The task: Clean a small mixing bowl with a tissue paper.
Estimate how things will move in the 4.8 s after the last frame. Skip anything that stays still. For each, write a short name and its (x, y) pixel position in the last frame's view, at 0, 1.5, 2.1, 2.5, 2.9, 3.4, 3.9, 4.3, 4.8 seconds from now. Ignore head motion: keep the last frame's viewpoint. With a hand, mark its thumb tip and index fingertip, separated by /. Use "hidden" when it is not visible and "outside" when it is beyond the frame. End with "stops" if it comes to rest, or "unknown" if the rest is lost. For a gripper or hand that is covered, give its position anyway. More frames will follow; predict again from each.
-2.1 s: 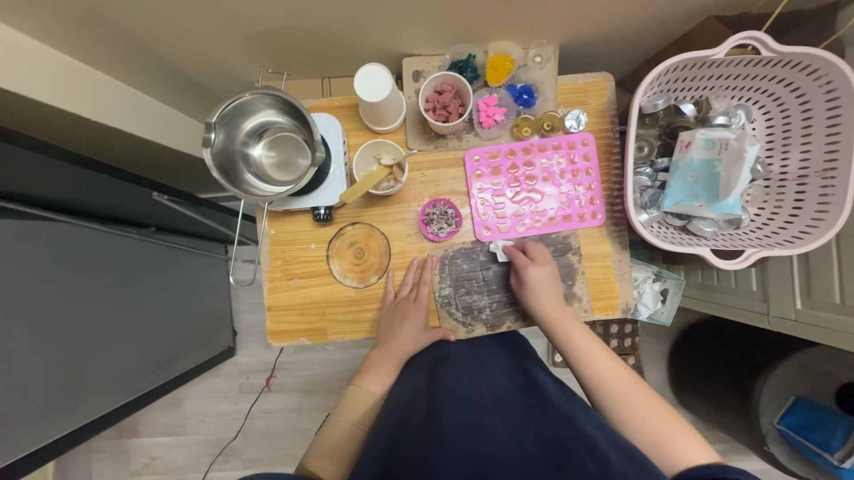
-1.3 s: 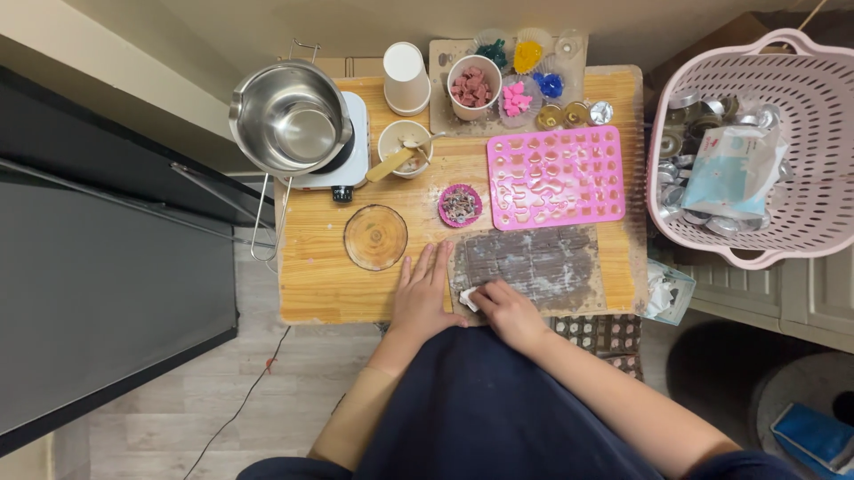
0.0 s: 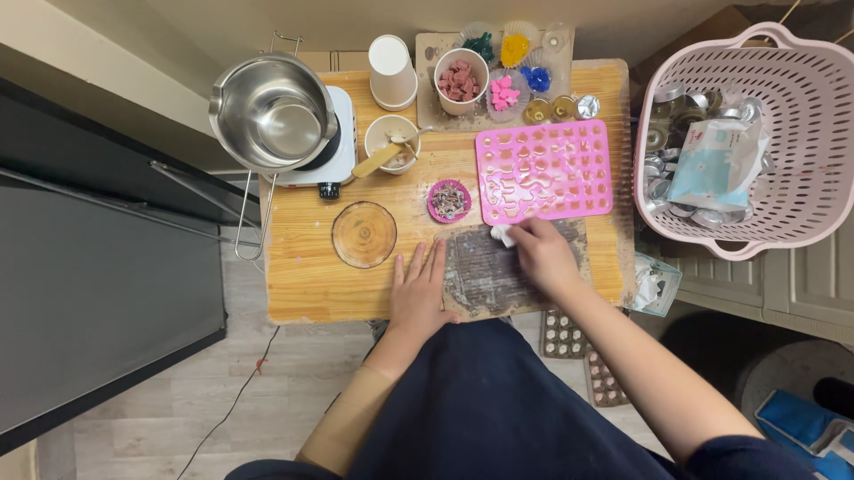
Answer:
crumpled white tissue: (503, 235) (517, 233) (540, 275) (510, 268) (516, 270) (517, 271) (559, 270) (538, 262) (532, 263)
right hand: (520, 254)/(506, 239) (530, 247)/(522, 235) (551, 290)/(539, 276) (516, 279)/(516, 273) (528, 281)/(529, 273) (527, 285)/(523, 276) (559, 270)/(557, 266) (545, 272)/(543, 263) (539, 278)/(536, 270)

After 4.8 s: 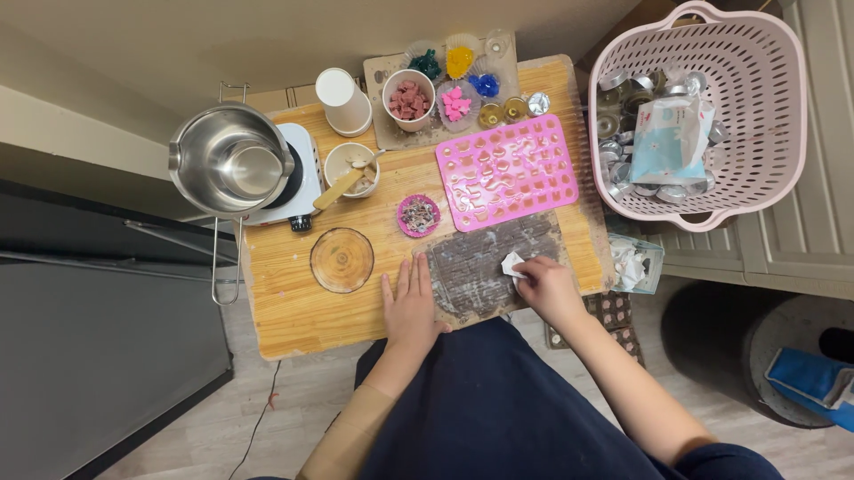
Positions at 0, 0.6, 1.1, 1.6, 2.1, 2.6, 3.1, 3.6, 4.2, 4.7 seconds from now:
crumpled white tissue: (512, 265) (551, 250) (519, 264) (520, 266) (510, 269) (522, 258) (521, 259) (536, 259) (531, 248) (525, 250)
right hand: (521, 279)/(517, 271) (553, 263)/(553, 255) (527, 275)/(525, 267) (533, 272)/(527, 264) (516, 276)/(519, 271) (526, 267)/(531, 266) (524, 274)/(527, 273) (550, 279)/(540, 264) (547, 256)/(539, 242) (550, 262)/(533, 245)

